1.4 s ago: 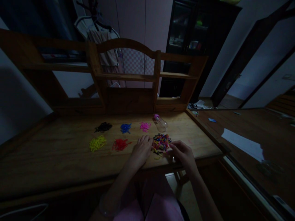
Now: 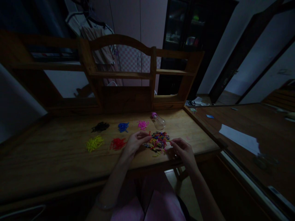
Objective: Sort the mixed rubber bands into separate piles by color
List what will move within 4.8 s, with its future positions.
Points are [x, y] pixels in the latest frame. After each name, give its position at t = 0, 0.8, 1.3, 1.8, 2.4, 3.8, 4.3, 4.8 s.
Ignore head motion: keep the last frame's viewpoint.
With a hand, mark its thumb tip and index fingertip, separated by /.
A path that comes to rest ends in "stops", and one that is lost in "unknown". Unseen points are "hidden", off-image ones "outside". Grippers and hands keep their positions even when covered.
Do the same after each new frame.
small bunch of red rubber bands: [150, 135] [150, 143] [138, 142] [126, 141] hidden hidden hidden hidden
left hand: [151, 138]/[149, 135] [152, 146]/[154, 147] [150, 145]/[153, 147] [127, 140]/[128, 142] [110, 145]/[113, 141] [147, 137]/[149, 139] [148, 134]/[148, 131] [148, 135]/[149, 131]
right hand: [172, 143]/[172, 144] [172, 142]/[172, 144] [171, 143]/[171, 144] [172, 143]/[171, 144] [130, 148]/[127, 147] [172, 137]/[169, 136] stops

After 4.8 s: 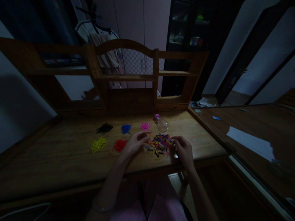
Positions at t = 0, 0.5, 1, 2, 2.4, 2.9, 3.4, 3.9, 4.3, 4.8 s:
small bunch of yellow rubber bands: [148, 136] [147, 138] [147, 138] [151, 143] [149, 139] [149, 138] [142, 135] [136, 140] [94, 141] hidden
left hand: [150, 137]/[151, 133] [149, 135]/[152, 133] [150, 136]/[150, 138] [153, 144]/[153, 144] [154, 139]/[152, 140] [152, 137]/[152, 135] [140, 129]/[144, 129] [136, 132]/[133, 136] [90, 134]/[87, 139] unknown

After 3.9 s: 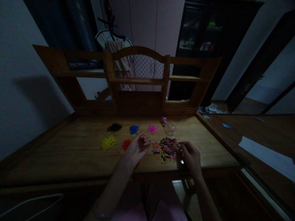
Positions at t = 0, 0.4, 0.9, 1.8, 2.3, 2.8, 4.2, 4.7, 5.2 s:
small bunch of yellow rubber bands: [144, 141] [106, 138] hidden hidden hidden hidden hidden hidden hidden
small bunch of yellow rubber bands: hidden hidden hidden hidden hidden [154, 137] [160, 145] [158, 144] [159, 151]
left hand: [145, 134]/[142, 138] [103, 132]/[100, 136] unknown

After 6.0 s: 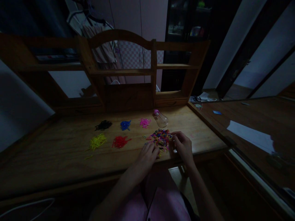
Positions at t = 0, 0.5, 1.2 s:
small bunch of yellow rubber bands: [158, 152] [132, 138] [86, 148]
left hand: [157, 155]/[159, 153] [129, 140]/[131, 141] [85, 149]/[85, 148]

